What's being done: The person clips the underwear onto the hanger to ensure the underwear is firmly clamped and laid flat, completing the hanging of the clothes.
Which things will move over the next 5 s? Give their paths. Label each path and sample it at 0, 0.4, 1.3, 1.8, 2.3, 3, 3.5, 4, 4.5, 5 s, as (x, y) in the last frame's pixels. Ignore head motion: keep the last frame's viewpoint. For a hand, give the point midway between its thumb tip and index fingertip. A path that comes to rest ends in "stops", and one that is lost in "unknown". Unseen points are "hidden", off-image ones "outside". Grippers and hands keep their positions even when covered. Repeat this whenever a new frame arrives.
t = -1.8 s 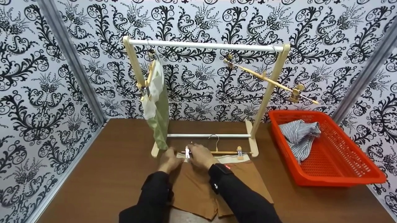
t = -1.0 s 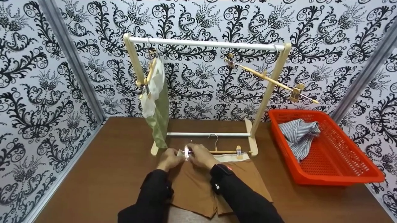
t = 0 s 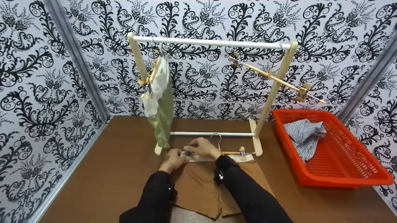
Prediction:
brown boxer shorts with cream waistband: (211, 184) (214, 183) (213, 184) (213, 183) (214, 183) (215, 184) (216, 185) (216, 185) (222, 185) (228, 184)
wooden clip hanger: (222, 152) (229, 153) (229, 151) (228, 152) (227, 152) (229, 151) (215, 151) (215, 151) (210, 151) (214, 151)
left hand: (187, 161) (189, 160) (185, 161) (186, 158) (185, 159) (184, 155) (195, 146) (216, 147) (234, 150) (239, 151)
right hand: (187, 151) (189, 152) (190, 146) (189, 149) (189, 149) (193, 145) (205, 133) (242, 138) (254, 155) (252, 161)

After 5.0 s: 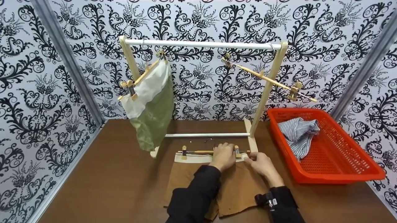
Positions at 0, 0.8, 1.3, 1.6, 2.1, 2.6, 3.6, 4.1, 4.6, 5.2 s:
left hand: (235, 151) (236, 152) (237, 153) (237, 154) (239, 149) (239, 147) (237, 142) stops
right hand: (247, 161) (247, 162) (244, 159) (240, 161) (239, 160) (243, 155) stops

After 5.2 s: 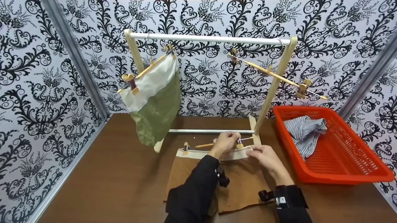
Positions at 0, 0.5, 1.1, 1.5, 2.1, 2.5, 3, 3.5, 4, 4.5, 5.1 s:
brown boxer shorts with cream waistband: (232, 180) (232, 178) (230, 177) (230, 177) (227, 179) (220, 181) (220, 181) (218, 180) (220, 180) (220, 181) (227, 169)
wooden clip hanger: (212, 145) (211, 145) (212, 146) (212, 146) (212, 149) (204, 149) (218, 149) (218, 150) (218, 150) (218, 148) (224, 134)
left hand: (241, 138) (241, 138) (242, 140) (242, 139) (240, 144) (229, 143) (216, 154) (215, 152) (215, 151) (214, 150) (218, 134)
right hand: (247, 153) (246, 150) (249, 149) (250, 147) (252, 149) (246, 146) (240, 153) (238, 161) (238, 158) (251, 146) (249, 139)

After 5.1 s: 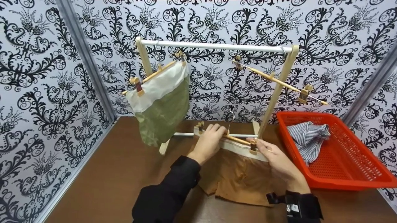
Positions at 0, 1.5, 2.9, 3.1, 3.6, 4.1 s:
brown boxer shorts with cream waistband: (231, 172) (210, 133) (207, 133) (208, 134) (216, 118) (216, 118)
wooden clip hanger: (228, 137) (215, 77) stops
left hand: (222, 137) (215, 71) (213, 76) (212, 75) (203, 78) (222, 113)
right hand: (253, 143) (222, 92) (212, 88) (212, 89) (211, 100) (247, 120)

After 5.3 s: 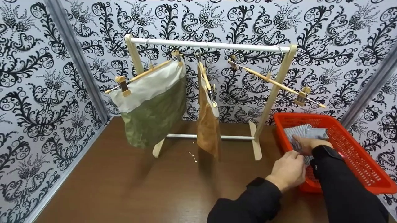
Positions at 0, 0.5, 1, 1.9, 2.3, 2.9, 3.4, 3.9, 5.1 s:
gray striped boxer shorts: hidden hidden (302, 155) (287, 139) (253, 166) (223, 183) (205, 189) (208, 192) (227, 187)
left hand: (303, 165) (304, 166) (304, 164) (274, 138) (242, 154) (217, 157) (212, 158) (216, 160) (192, 153)

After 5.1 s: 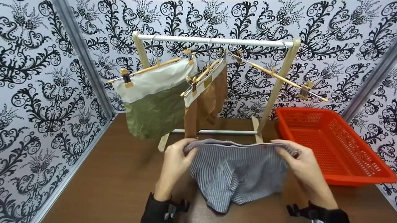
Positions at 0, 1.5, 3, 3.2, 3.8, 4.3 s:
gray striped boxer shorts: (238, 172) (238, 184) (234, 185) stops
left hand: (199, 146) (200, 153) (221, 190) (223, 193) (232, 209) (231, 208)
right hand: (275, 147) (272, 157) (249, 195) (247, 196) (243, 208) (242, 208)

